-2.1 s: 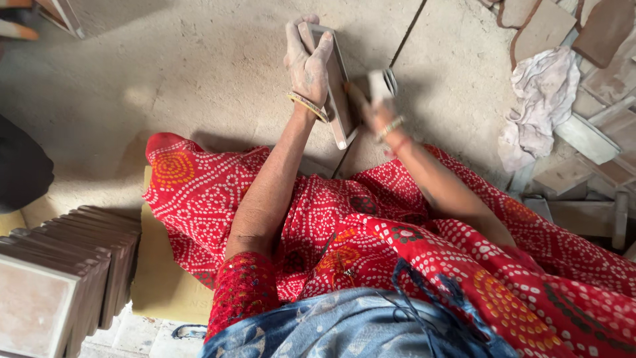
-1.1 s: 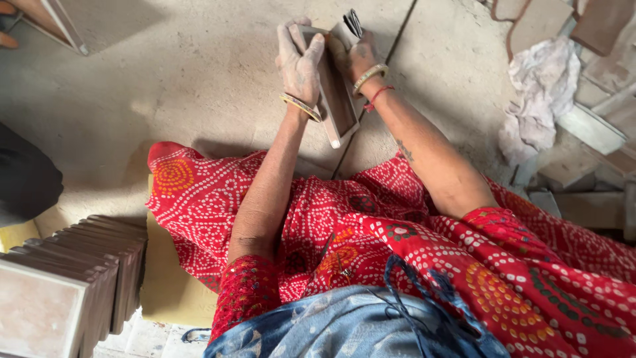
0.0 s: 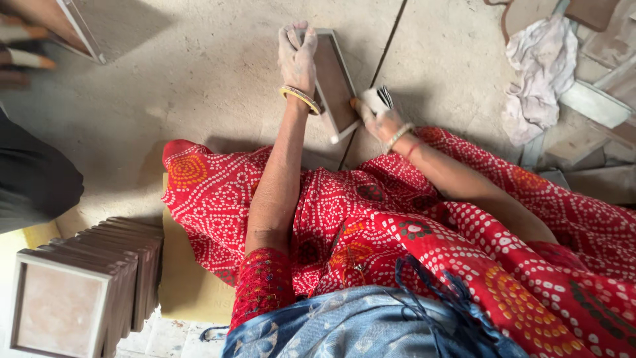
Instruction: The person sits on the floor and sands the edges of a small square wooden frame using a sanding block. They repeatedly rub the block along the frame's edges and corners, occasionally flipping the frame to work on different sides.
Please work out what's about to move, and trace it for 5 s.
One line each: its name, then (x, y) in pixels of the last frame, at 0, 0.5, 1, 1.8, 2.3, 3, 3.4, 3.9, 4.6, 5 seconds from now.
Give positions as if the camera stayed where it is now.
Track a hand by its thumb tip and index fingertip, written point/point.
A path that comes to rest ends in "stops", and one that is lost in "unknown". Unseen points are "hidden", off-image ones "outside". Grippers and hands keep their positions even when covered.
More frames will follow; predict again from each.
small square brown frame with pale edges: (333, 85) (305, 51) (322, 70) (326, 71) (331, 66) stops
folded grey sandpaper block: (376, 100) (393, 45) (383, 76) (375, 81) (389, 39) (377, 38) (389, 50) (386, 83) (383, 119) (370, 69)
left hand: (311, 32)/(305, 29) (284, 55)/(255, 35) (306, 43)/(295, 20) (318, 48)/(301, 23) (320, 44)/(306, 19) (331, 40)/(308, 13) (325, 36)/(302, 9) (318, 36)/(302, 13) (321, 35)/(303, 10) (323, 36)/(307, 11)
right hand: (357, 103)/(358, 111) (363, 51)/(361, 71) (353, 81)/(358, 93) (351, 78)/(358, 72) (356, 45)/(356, 59) (348, 46)/(363, 49) (354, 60)/(361, 66) (372, 77)/(365, 71) (380, 111)/(373, 80) (358, 61)/(363, 45)

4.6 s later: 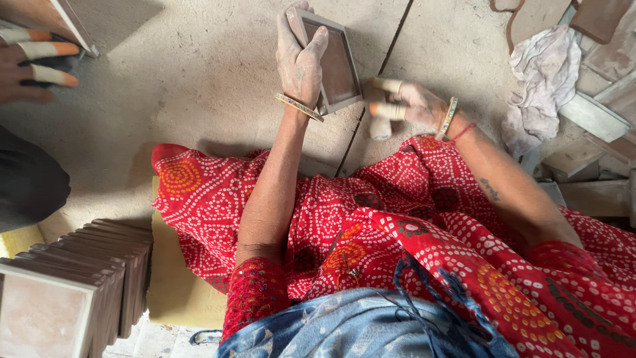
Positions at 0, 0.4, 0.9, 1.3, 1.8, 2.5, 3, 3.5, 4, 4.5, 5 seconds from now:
folded grey sandpaper block: (382, 121) (370, 70) (363, 64) (361, 56) (375, 81) (365, 62) (373, 88) (368, 73) (363, 62) (381, 111) (375, 92)
left hand: (321, 34)/(303, 7) (324, 35)/(307, 8) (334, 35)/(314, 7) (332, 36)/(312, 6) (334, 34)/(313, 4) (329, 32)/(306, 4) (338, 35)/(318, 5) (339, 34)/(318, 5) (334, 32)/(312, 7) (334, 33)/(318, 9) (329, 28)/(314, 10)
right hand: (379, 114)/(372, 81) (358, 61)/(364, 44) (350, 44)/(360, 44) (343, 34)/(353, 36) (355, 65)/(363, 64) (346, 45)/(359, 44) (356, 65)/(361, 70) (348, 49)/(357, 52) (339, 35)/(353, 35) (359, 90)/(366, 91) (360, 72)/(360, 75)

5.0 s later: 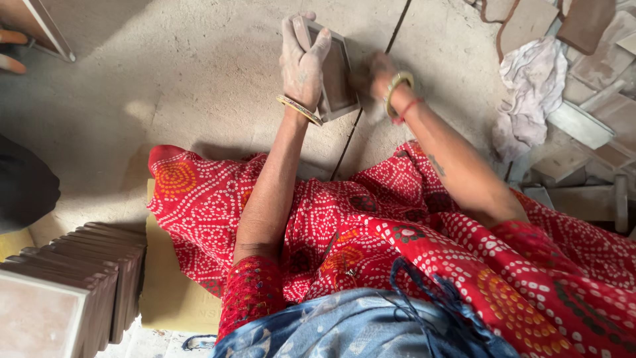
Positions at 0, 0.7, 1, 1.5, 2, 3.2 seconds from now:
small square brown frame with pale edges: (331, 70) (301, 41) (297, 50) (316, 78) (320, 79) (322, 87)
folded grey sandpaper block: (370, 97) (376, 109) (367, 113) (349, 100) (350, 85) (412, 80)
left hand: (325, 35)/(310, 17) (294, 42)/(265, 23) (291, 39)/outside (307, 76)/(279, 29) (314, 80)/(284, 31) (298, 83)/(299, 63)
right hand: (355, 78)/(355, 81) (366, 80)/(367, 84) (350, 87)/(354, 95) (340, 75)/(355, 84) (337, 60)/(341, 64) (402, 55)/(395, 49)

